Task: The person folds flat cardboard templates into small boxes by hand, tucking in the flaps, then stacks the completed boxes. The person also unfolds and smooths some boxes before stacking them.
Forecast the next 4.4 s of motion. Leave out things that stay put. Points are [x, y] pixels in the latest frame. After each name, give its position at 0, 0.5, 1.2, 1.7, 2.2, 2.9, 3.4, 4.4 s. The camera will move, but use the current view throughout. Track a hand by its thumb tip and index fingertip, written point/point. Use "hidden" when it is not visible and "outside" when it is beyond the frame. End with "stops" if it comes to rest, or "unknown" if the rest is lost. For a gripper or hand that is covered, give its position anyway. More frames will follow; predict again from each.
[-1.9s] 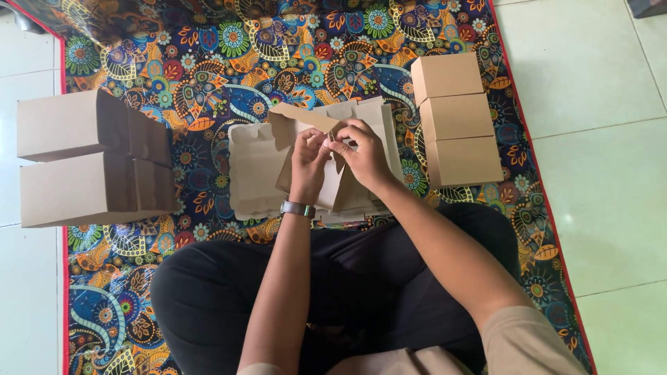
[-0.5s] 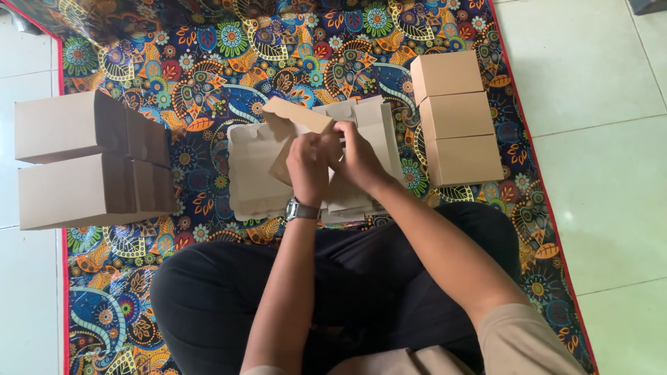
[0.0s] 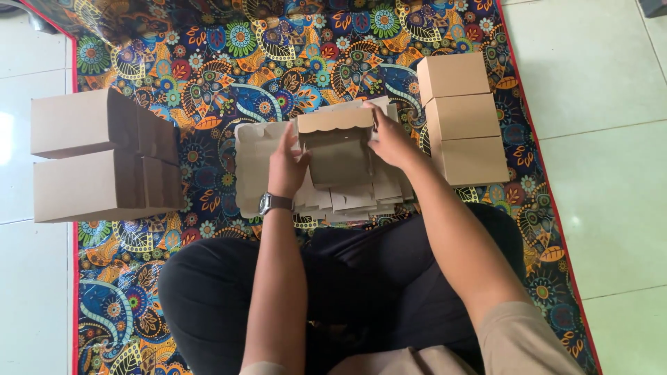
small brown cardboard box: [337, 148] [333, 163] [330, 160] [330, 158] [453, 54] [462, 70] stops
left hand: [308, 155]/[289, 124] [289, 163]/[295, 147] [305, 169]/[307, 149] [316, 179]/[296, 143] [320, 212]/[319, 166] [322, 220]/[318, 166] stops
right hand: [372, 142]/[367, 105] [379, 155]/[359, 137] [352, 156]/[364, 147] [350, 165]/[365, 148] [476, 57]/[496, 57] [493, 63]/[505, 64] [488, 63]/[498, 64] [435, 71]/[438, 60]

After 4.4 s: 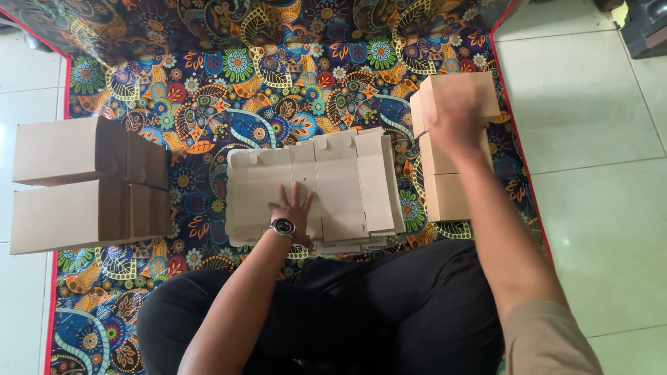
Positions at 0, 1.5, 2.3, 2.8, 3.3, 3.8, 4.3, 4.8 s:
flat cardboard box template: [311, 187] [311, 187] [300, 191] [304, 181] [302, 182] [316, 130] [315, 170] [321, 174]
left hand: [312, 249]/[309, 192] [302, 207]/[301, 210] [310, 210]/[307, 211] [316, 239]/[310, 239] [317, 239]/[311, 215] [333, 232]/[326, 180] [281, 199]/[278, 188] [290, 191]/[265, 183]
right hand: [429, 104]/[433, 94] [343, 238]/[348, 235] [311, 223]/[313, 203] [311, 211]/[313, 213] [317, 205]/[323, 205] [327, 176]/[333, 173] [347, 187]/[347, 172] [368, 180]/[375, 168]

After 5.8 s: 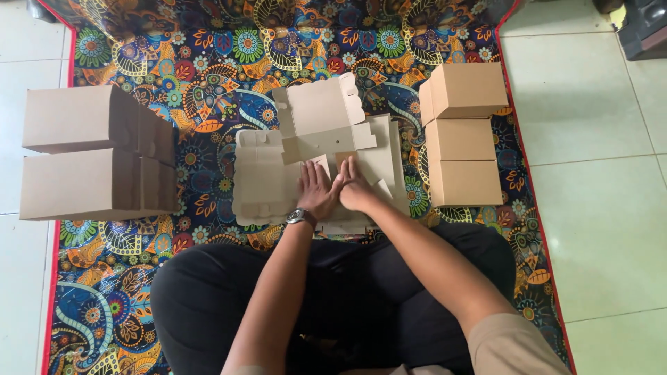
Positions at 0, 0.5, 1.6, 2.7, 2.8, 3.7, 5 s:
flat cardboard box template: [333, 154] [329, 149] [337, 157] [341, 149] [342, 149] [337, 144] [327, 174]
left hand: [344, 174]/[318, 163] [344, 183]/[320, 165] [296, 193]/[294, 190] [324, 196]/[328, 195] [322, 199]/[328, 195] [315, 159]/[311, 155] [302, 182]/[287, 178]
right hand: [344, 184]/[347, 164] [341, 201]/[345, 169] [378, 208]/[386, 195] [360, 214]/[350, 202] [362, 217]/[351, 205] [370, 160]/[370, 155] [370, 170]/[377, 165]

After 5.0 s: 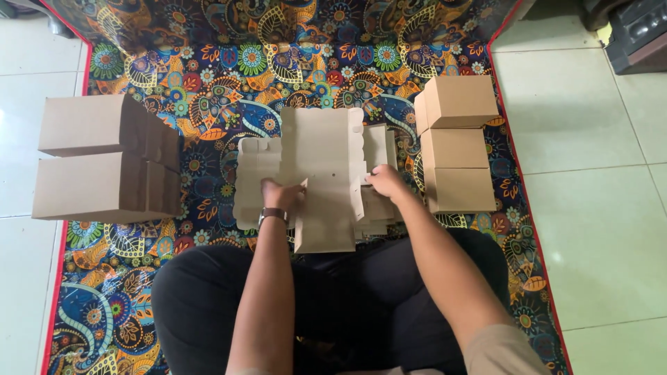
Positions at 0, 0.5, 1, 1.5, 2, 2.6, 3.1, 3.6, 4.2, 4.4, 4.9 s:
flat cardboard box template: [324, 181] [325, 181] [330, 182] [332, 186] [335, 190] [332, 187] [334, 190] [334, 169] [332, 179] stops
left hand: [299, 189]/[285, 185] [311, 187]/[311, 185] [309, 180]/[284, 171] [315, 183]/[313, 158] [326, 162]/[317, 165] [304, 148]/[301, 125] [312, 145]/[314, 135] [302, 126]/[297, 98] [305, 243]/[310, 212] [301, 234]/[304, 209] [307, 210]/[306, 196]
right hand: [365, 178]/[372, 173] [332, 184]/[338, 184] [349, 173]/[368, 157] [331, 176]/[347, 152] [337, 153]/[343, 157] [343, 141]/[350, 127] [338, 129]/[348, 132] [368, 122]/[372, 108] [340, 258]/[337, 222] [349, 239]/[340, 220] [347, 205]/[348, 194]

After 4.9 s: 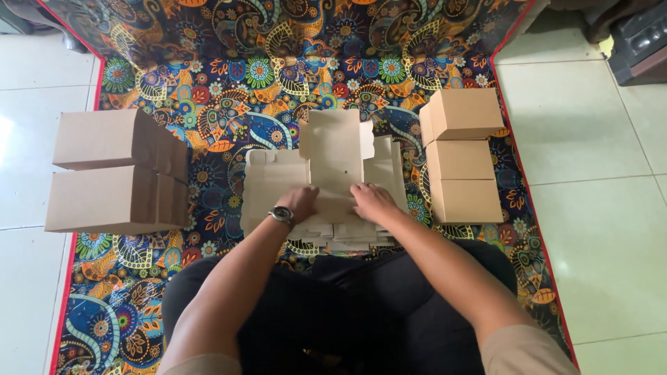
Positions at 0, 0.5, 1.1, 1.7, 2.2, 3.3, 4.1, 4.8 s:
flat cardboard box template: [337, 177] [338, 177] [339, 170] [335, 176] [339, 173] [336, 186] [331, 209] [334, 214]
left hand: [315, 212]/[313, 198] [321, 203]/[323, 202] [332, 210]/[335, 189] [331, 214]/[336, 194] [330, 212]/[334, 191] [330, 209]/[328, 189] [286, 253]/[282, 253] [318, 212]/[320, 190]
right hand: [354, 207]/[355, 196] [354, 196]/[354, 194] [349, 151]/[349, 146] [341, 122]/[334, 108] [366, 177]/[364, 171] [354, 195]/[346, 185] [346, 255]/[332, 218] [344, 186]/[348, 179]

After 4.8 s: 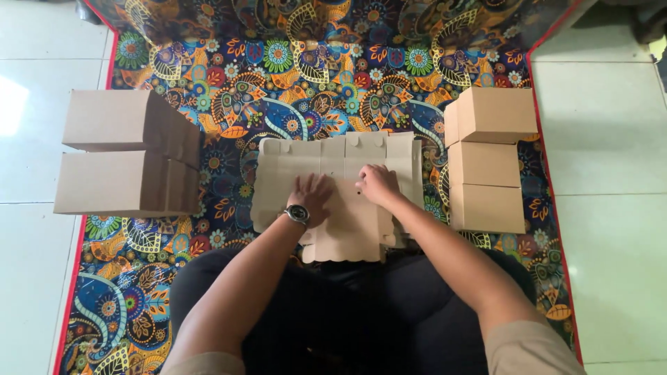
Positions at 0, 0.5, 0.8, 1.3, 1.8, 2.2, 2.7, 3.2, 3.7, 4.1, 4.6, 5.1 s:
flat cardboard box template: [344, 214] [349, 210] [346, 211] [343, 208] [346, 212] [347, 208] [347, 199] [345, 194] [348, 195] [348, 195] [351, 182] [360, 178]
left hand: [328, 211]/[331, 188] [340, 236]/[346, 182] [322, 238]/[344, 183] [322, 233]/[331, 175] [330, 211]/[335, 180] [331, 190]/[331, 190] [338, 186]/[336, 156] [331, 222]/[337, 170] [330, 186]/[335, 180] [327, 175]/[334, 167] [313, 196]/[299, 197] [317, 204]/[314, 203]
right hand: [357, 185]/[362, 178] [369, 175]/[371, 169] [349, 243]/[351, 183] [357, 237]/[358, 175] [365, 207]/[358, 188] [361, 184]/[363, 187] [360, 175]/[364, 162] [363, 220]/[349, 177] [371, 188]/[358, 174] [375, 173]/[371, 179] [367, 183]/[367, 175] [342, 218]/[343, 222]

